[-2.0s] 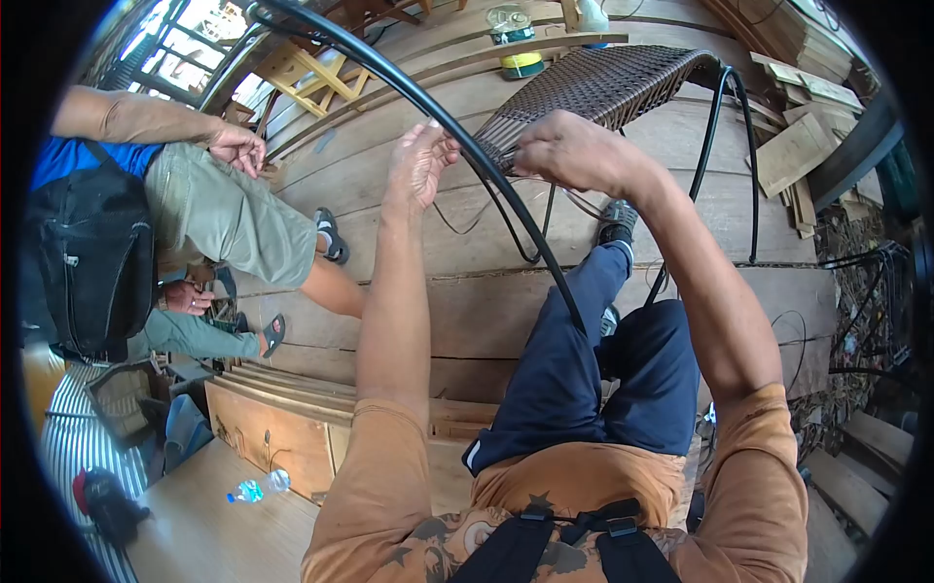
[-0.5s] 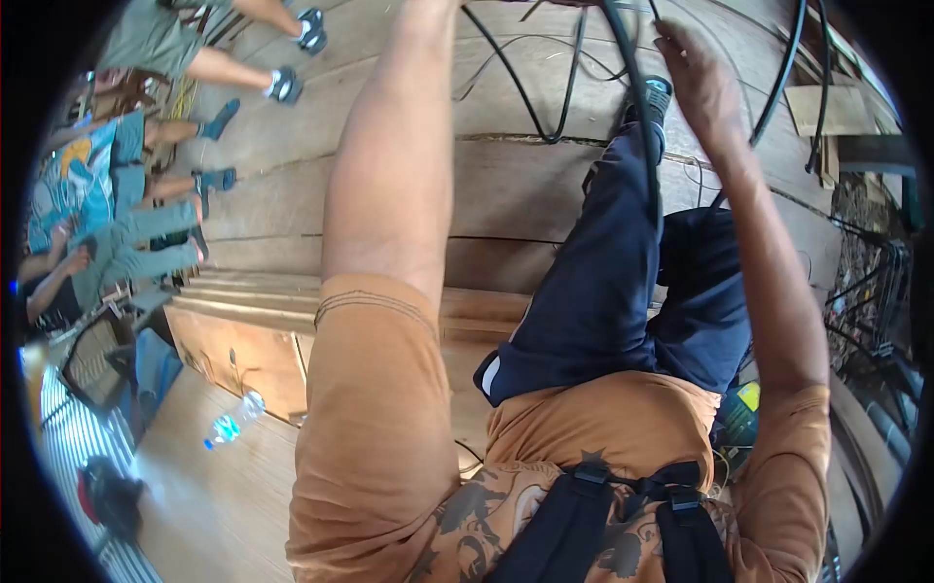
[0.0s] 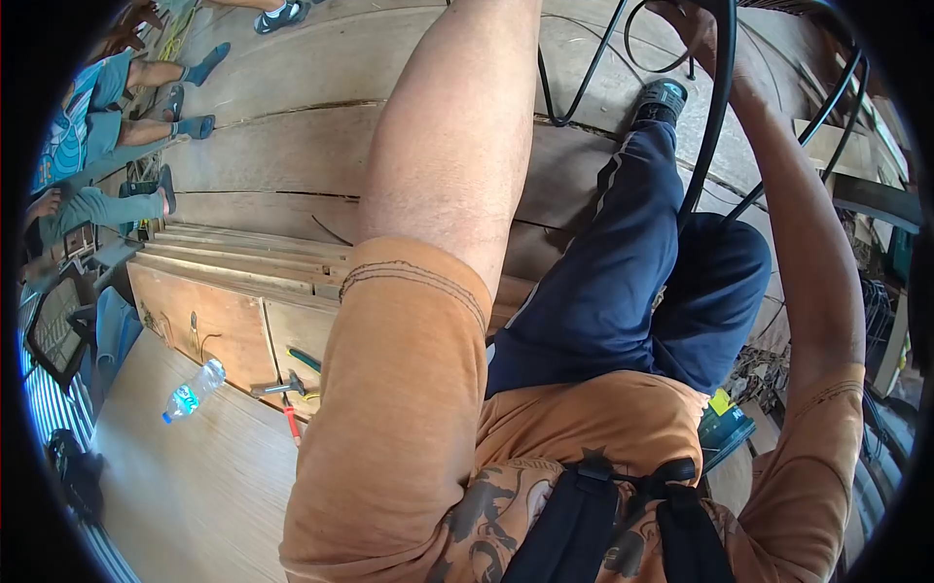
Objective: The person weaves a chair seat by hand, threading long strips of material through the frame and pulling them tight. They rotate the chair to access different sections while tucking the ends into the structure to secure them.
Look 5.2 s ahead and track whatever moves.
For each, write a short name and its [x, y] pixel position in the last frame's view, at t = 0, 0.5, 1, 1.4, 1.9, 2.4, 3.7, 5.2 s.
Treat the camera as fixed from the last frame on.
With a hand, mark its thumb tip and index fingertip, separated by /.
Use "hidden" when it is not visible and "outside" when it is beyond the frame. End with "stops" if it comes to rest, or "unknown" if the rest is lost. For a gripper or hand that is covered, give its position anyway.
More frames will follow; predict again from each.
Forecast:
long brown weaving strip: hidden hidden outside outside [678, 10] [736, 68] [832, 385] [724, 122]

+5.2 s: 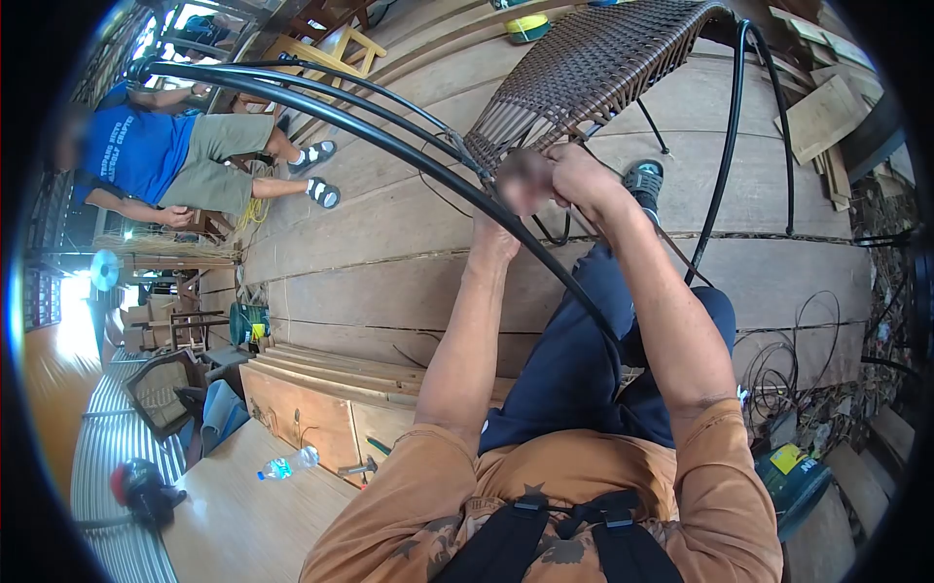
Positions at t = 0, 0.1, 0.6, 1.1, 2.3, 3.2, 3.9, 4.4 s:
long brown weaving strip: [576, 211] [557, 214] [545, 194] [553, 191] [556, 204] [553, 196] [552, 184] [560, 184]
right hand: [536, 165]/[529, 171] [538, 181]/[524, 183] [558, 195]/[552, 181] [558, 179]/[562, 181] [541, 180]/[535, 183] [551, 175]/[545, 193] [548, 177]/[553, 180] [544, 177]/[548, 178]

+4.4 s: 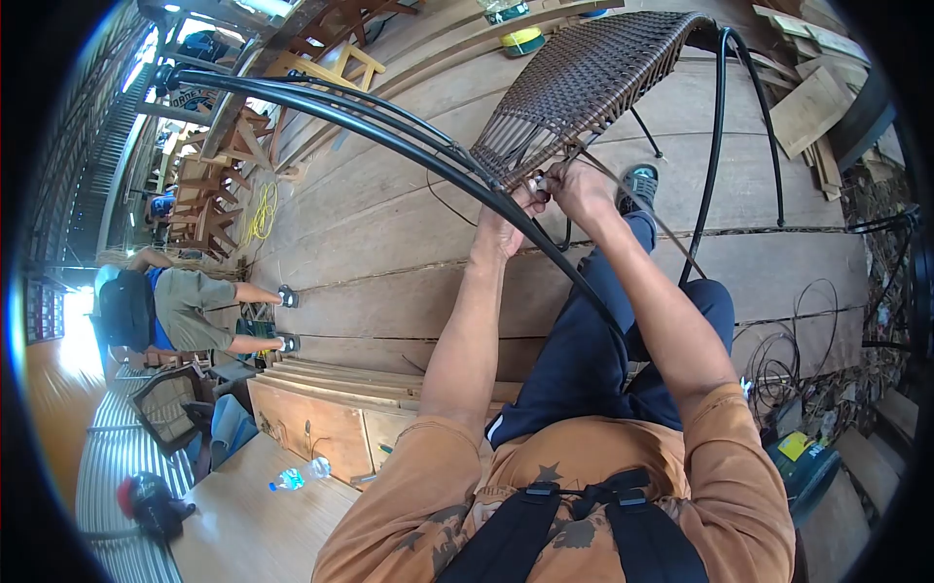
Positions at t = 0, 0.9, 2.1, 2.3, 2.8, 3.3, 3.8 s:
long brown weaving strip: [562, 189] [557, 186] [572, 207] [633, 236] [695, 399] [655, 342] [555, 250]
left hand: [532, 184]/[535, 174] [531, 183]/[533, 171] [534, 183]/[534, 179] [528, 184]/[532, 179] [529, 187]/[532, 184] [517, 199]/[523, 209] [530, 212]/[534, 222]
right hand: [546, 183]/[551, 185] [536, 196]/[545, 167] [602, 215]/[599, 214] [739, 304]/[695, 311] unknown

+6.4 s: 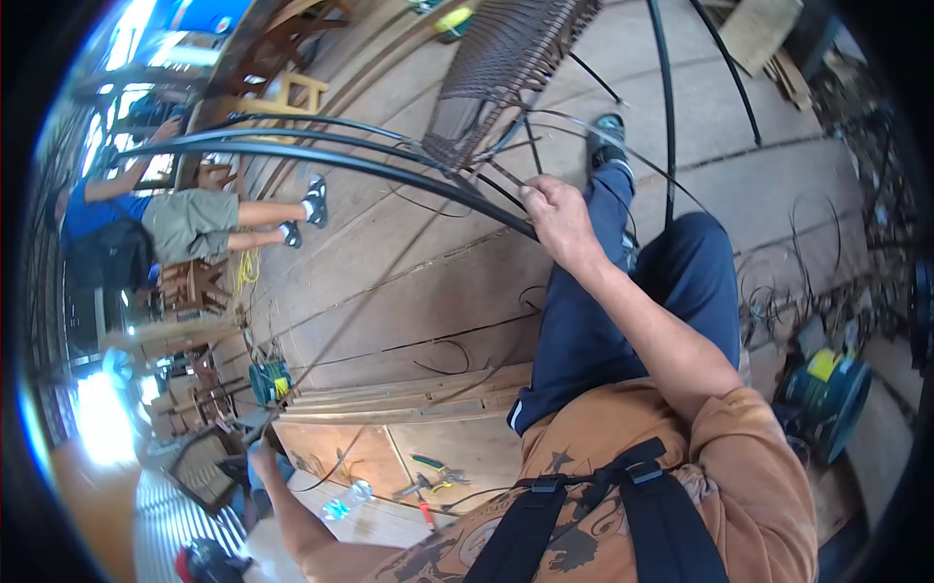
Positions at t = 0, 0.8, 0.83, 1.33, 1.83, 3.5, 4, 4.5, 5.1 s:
long brown weaving strip: [387, 277] [387, 313] [395, 314] [476, 293] [360, 353] [386, 294] [418, 302] [309, 350] [413, 289]
left hand: [267, 438]/[269, 436] [329, 362]/[325, 364] [356, 333]/[347, 330] [431, 221]/[428, 236] [239, 445]/[238, 448] [308, 427]/[309, 429] [477, 205]/[480, 206] [224, 425]/[228, 432] [415, 244]/[427, 252]

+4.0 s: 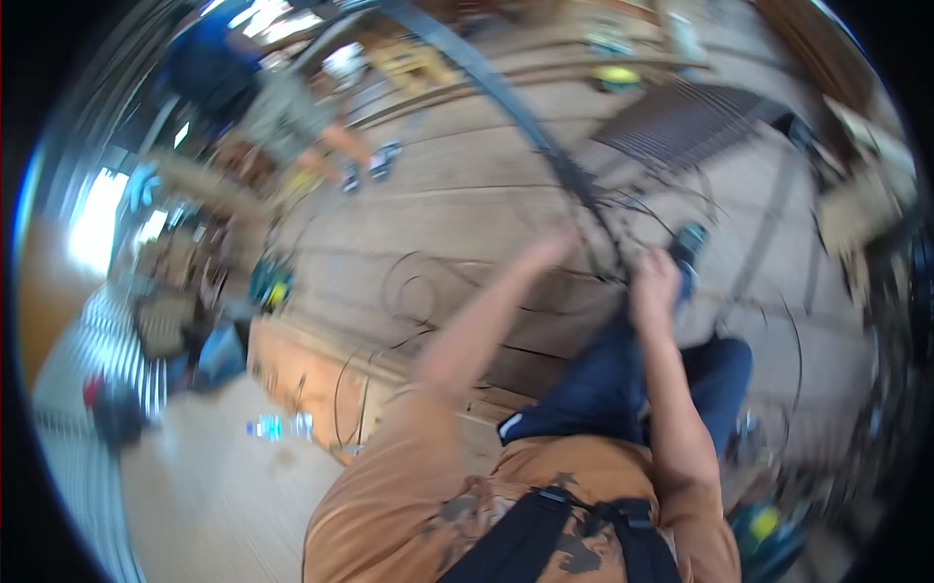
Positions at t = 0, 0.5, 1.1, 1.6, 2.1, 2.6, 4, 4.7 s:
long brown weaving strip: [489, 284] [379, 267] [502, 270] [438, 249] [535, 267] [505, 271] [619, 120] [595, 178]
left hand: [575, 236]/[574, 239] [233, 289]/[232, 298] [523, 236]/[525, 248] [189, 341]/[190, 345] [603, 224]/[604, 232] [371, 356]/[360, 366] [618, 118]/[626, 150] [584, 113]/[595, 151]
right hand: [643, 253]/[639, 252] [640, 246]/[635, 254] [638, 248]/[629, 255] [640, 248]/[629, 254] [630, 237]/[627, 248] [648, 176]/[645, 183] [700, 93]/[663, 106] [617, 206]/[616, 192]

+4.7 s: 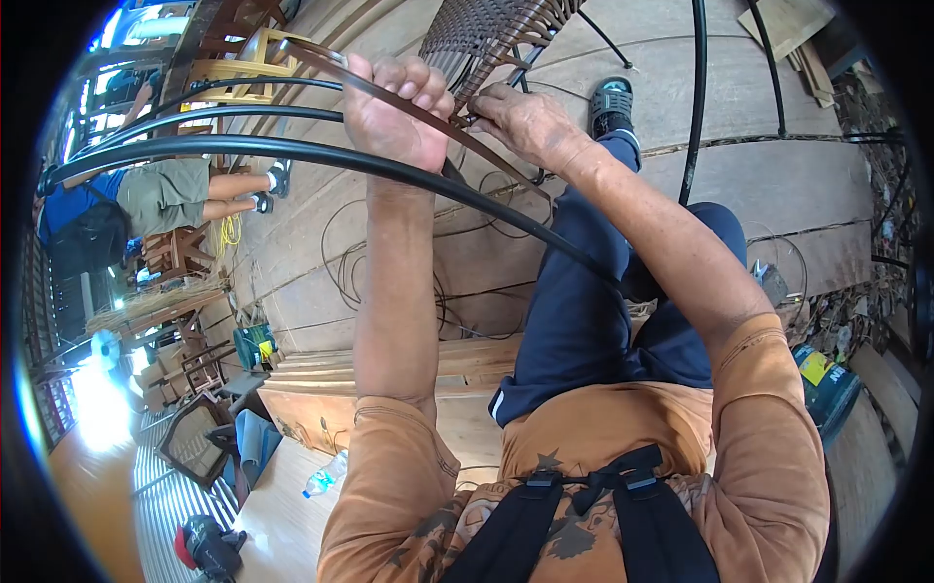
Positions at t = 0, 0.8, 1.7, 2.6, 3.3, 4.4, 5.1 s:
long brown weaving strip: [423, 117] [420, 140] [442, 65] [404, 125] [461, 137] [509, 143] [517, 153]
left hand: [343, 58]/[387, 92] [344, 67]/[362, 110] [299, 37]/[366, 17] [417, 90]/[423, 94] [421, 81]/[423, 91] [419, 75]/[422, 93] [416, 73]/[426, 86]
right hand: [481, 125]/[474, 108] [484, 131]/[471, 107] [406, 98]/[402, 90] [389, 64]/[408, 64] [561, 215]/[561, 216] [486, 110]/[484, 107] [472, 107]/[485, 105]

